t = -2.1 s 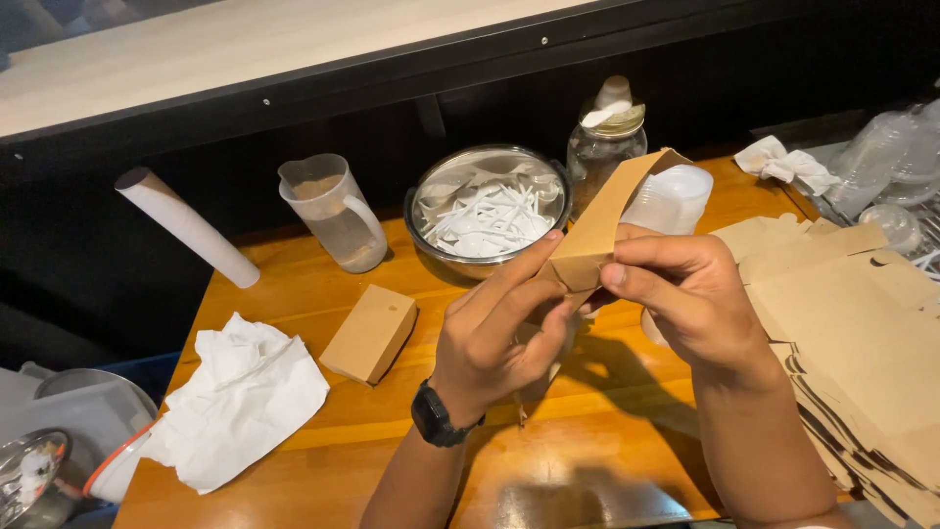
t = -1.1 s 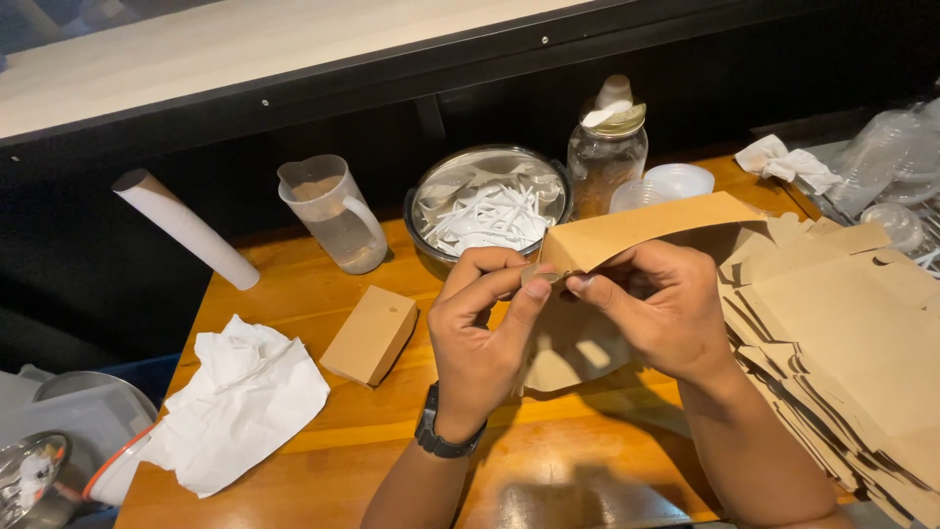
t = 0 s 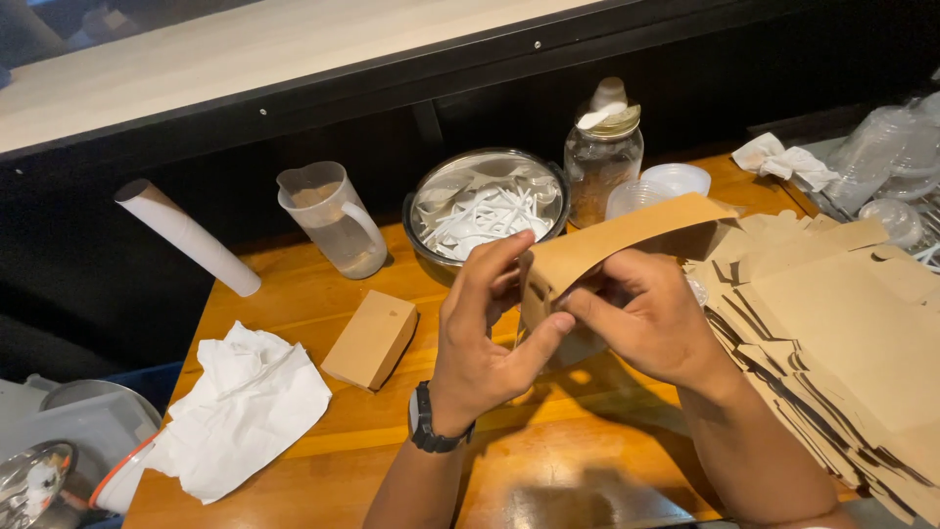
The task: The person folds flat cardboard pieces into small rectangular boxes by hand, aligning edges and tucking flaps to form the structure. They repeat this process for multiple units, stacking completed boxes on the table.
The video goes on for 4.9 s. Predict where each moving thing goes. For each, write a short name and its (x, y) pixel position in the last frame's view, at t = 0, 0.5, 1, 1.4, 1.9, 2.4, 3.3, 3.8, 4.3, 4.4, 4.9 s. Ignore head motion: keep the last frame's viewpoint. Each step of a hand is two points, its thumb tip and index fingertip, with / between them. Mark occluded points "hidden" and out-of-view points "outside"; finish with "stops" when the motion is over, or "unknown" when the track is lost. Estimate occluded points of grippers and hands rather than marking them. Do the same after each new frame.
brown cardboard folding box: (587, 257) (600, 265) (572, 267) (594, 330) (541, 247) (511, 258) (500, 257) (498, 260) (495, 275) (487, 278) (471, 268)
left hand: (566, 315)/(538, 251) (554, 320)/(562, 264) (464, 254)/(461, 215) (529, 326)/(532, 292) (529, 296)/(526, 277) (537, 277)/(530, 277) (552, 285)/(544, 284) (551, 282)/(543, 282) (552, 303)/(545, 297) (542, 305)/(542, 302) (521, 293)/(518, 295)
right hand: (558, 292)/(563, 301) (560, 308)/(559, 317) (629, 243)/(716, 182) (639, 244)/(616, 238) (591, 247)/(610, 234) (564, 281)/(573, 251) (569, 264)/(583, 247) (565, 269)/(584, 241) (561, 303)/(576, 273) (558, 316)/(574, 284) (550, 321)/(554, 266)

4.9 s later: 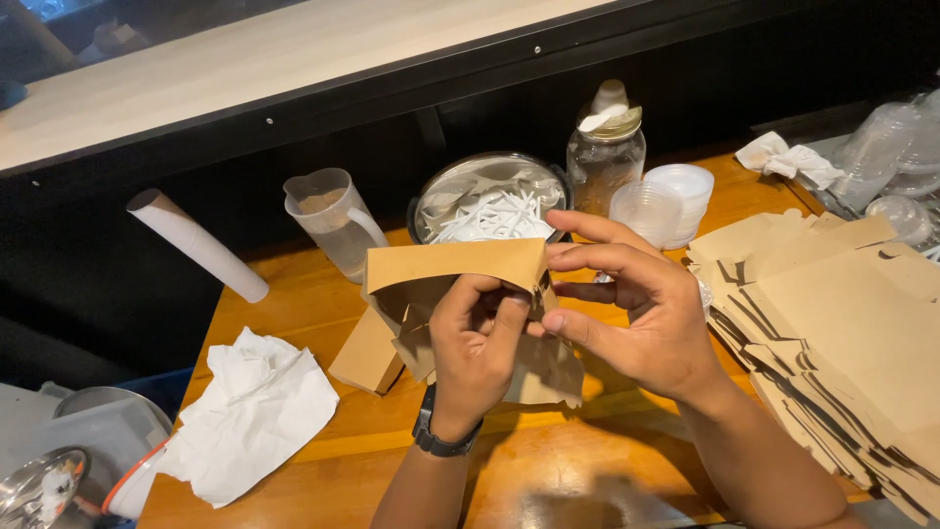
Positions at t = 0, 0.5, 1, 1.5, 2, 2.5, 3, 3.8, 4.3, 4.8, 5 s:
brown cardboard folding box: (470, 272) (515, 272) (513, 318) (651, 187) (487, 259) (467, 284) (480, 284) (471, 286) (476, 289) (479, 287) (472, 281)
left hand: (520, 295)/(517, 297) (514, 305)/(521, 312) (482, 276)/(495, 285) (561, 309)/(563, 286) (565, 314)/(560, 291) (555, 301)/(554, 278) (554, 301)/(553, 273) (545, 294)/(547, 285) (550, 300)/(548, 273) (550, 301)/(539, 301) (546, 296)/(555, 298)
right hand: (547, 322)/(551, 268) (541, 316)/(554, 296) (558, 415)/(525, 399) (586, 272)/(598, 263) (610, 277)/(575, 292) (560, 288)/(561, 257) (563, 273)/(585, 264) (569, 276)/(592, 249) (565, 269)/(589, 265) (573, 273)/(604, 249) (569, 280)/(601, 246)

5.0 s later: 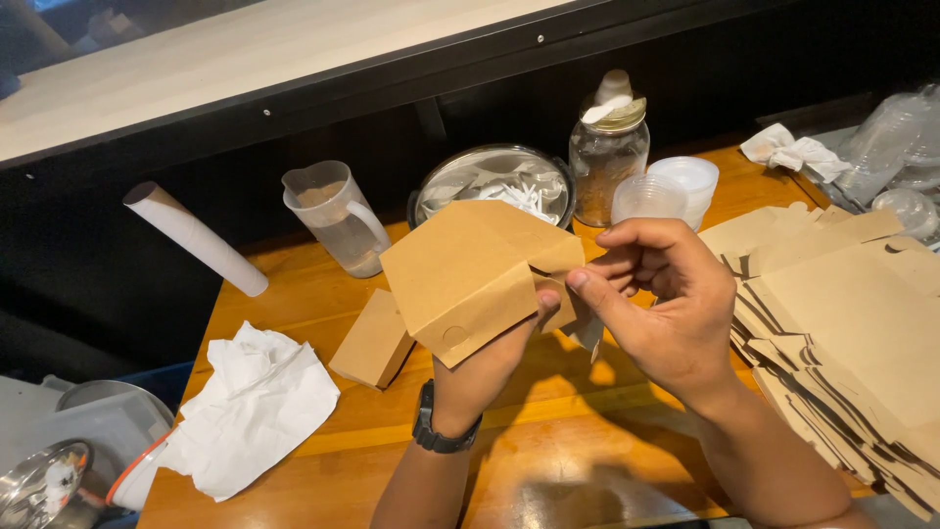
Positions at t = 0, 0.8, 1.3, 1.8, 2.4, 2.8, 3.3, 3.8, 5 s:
brown cardboard folding box: (473, 276) (468, 279) (471, 280) (459, 278) (482, 290) (542, 259) (493, 235) (508, 258) (551, 251)
left hand: (548, 292)/(557, 294) (527, 286)/(517, 301) (532, 285)/(527, 273) (526, 285)/(499, 256) (520, 284)/(525, 262) (587, 344)/(583, 312) (523, 277)/(524, 238) (541, 297)/(551, 295) (555, 293)/(547, 259)
right hand: (572, 275)/(606, 241) (592, 325)/(580, 310) (559, 293)/(602, 314) (561, 290)/(573, 290) (554, 382)/(554, 261) (631, 240)/(623, 227) (558, 344)/(559, 281) (590, 310)/(614, 283) (579, 265)/(631, 251)

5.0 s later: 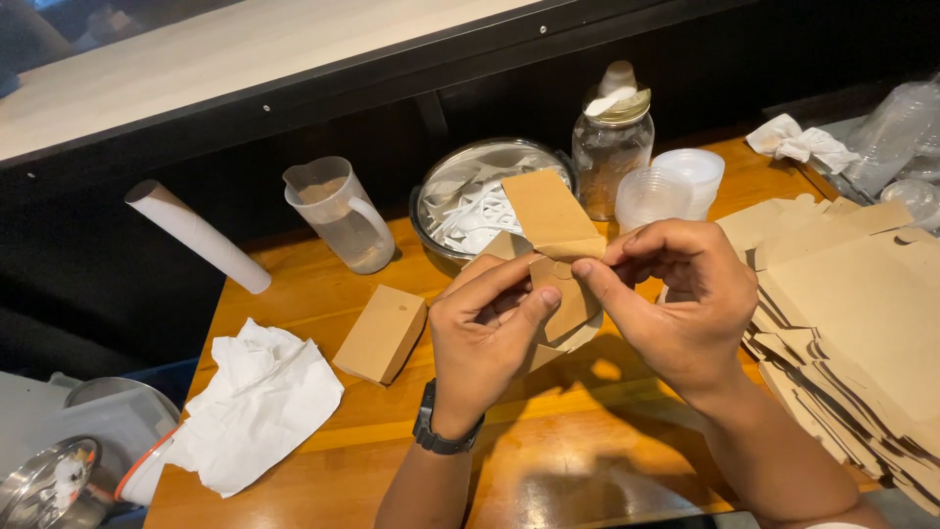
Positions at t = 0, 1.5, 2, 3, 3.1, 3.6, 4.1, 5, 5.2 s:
brown cardboard folding box: (551, 250) (522, 254) (508, 236) (522, 237) (517, 237) (572, 210) (531, 221) (495, 257) (388, 281)
left hand: (555, 292)/(546, 257) (516, 274)/(504, 263) (512, 276)/(495, 269) (520, 280)/(503, 272) (527, 286)/(512, 278) (522, 378)/(493, 324) (448, 297)/(427, 212) (490, 361)/(434, 272) (398, 340)/(365, 306)
right hand: (579, 264)/(632, 249) (563, 292)/(592, 301) (563, 282)/(582, 279) (562, 284)/(570, 287) (589, 278)/(591, 260) (665, 248)/(657, 165) (618, 288)/(634, 191) (597, 307)/(540, 266) (572, 272)/(546, 255)

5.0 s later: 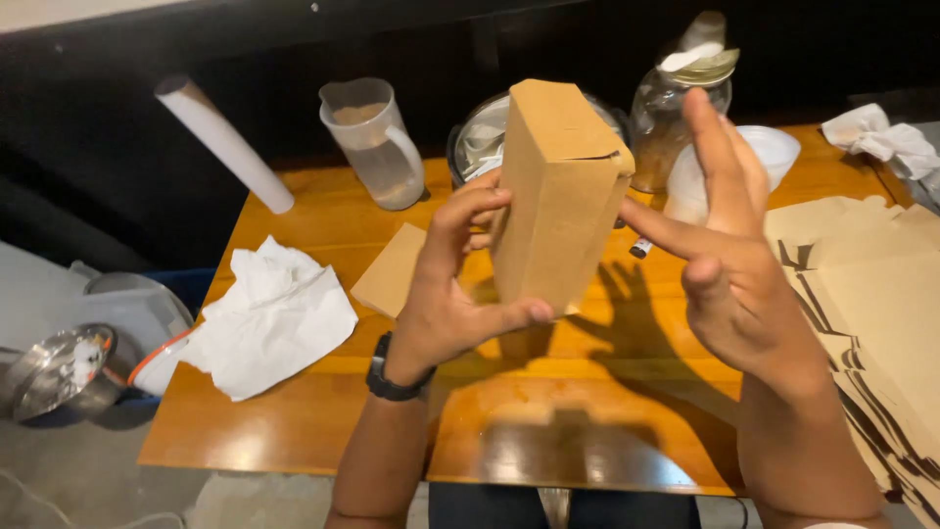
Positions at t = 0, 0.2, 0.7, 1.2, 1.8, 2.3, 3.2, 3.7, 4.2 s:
brown cardboard folding box: (555, 198) (426, 211) (401, 244) (388, 252) stops
brown die-cut cardboard box blank: (889, 316) (889, 316) (889, 316) (889, 316) outside (764, 207) (674, 187) (720, 192) (753, 166)
left hand: (544, 307)/(499, 201) (435, 273)/(405, 231) (410, 276)/(389, 269) (467, 249)/(436, 228) (588, 344)/(587, 322) (737, 331)/(697, 165) (650, 259)/(651, 193) (637, 255)/(675, 231) (662, 243)/(654, 230)
right hand: (695, 263)/(624, 210) (662, 221)/(627, 201) (685, 311)/(689, 203) (912, 374)/(920, 333) outside (884, 408)/(799, 275) (760, 185)/(657, 151) (752, 194)/(735, 196) (766, 202)/(724, 174)

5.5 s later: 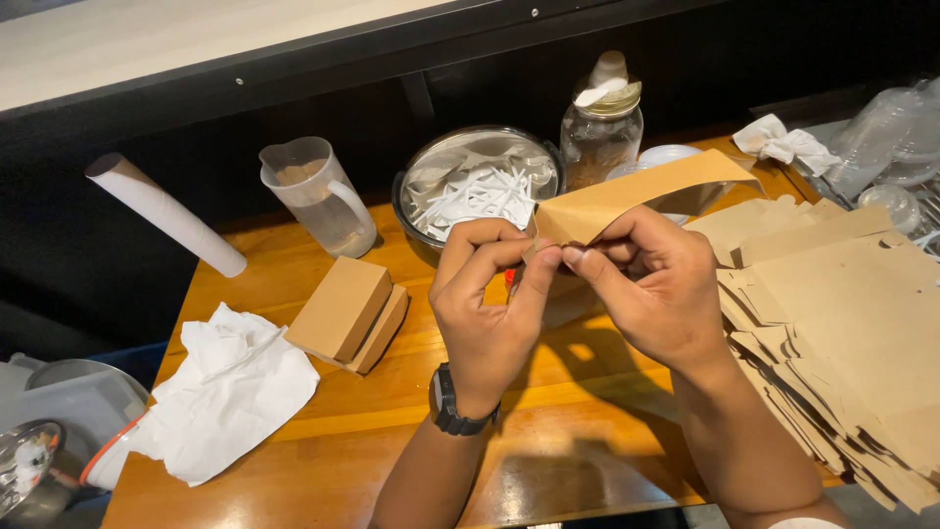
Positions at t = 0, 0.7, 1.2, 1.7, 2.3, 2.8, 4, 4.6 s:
left hand: (546, 246)/(544, 246) (545, 239)/(548, 229) (540, 238)/(541, 234) (542, 241)/(545, 231) (536, 237)/(537, 229) (539, 235)/(531, 240) (534, 238)/(535, 232) (523, 233)/(520, 238)
right hand: (567, 250)/(592, 260) (573, 236)/(574, 231) (569, 235)/(565, 230) (580, 245)/(571, 227) (577, 243)/(565, 233) (556, 249)/(549, 245) (550, 252)/(547, 259) (547, 252)/(545, 252)

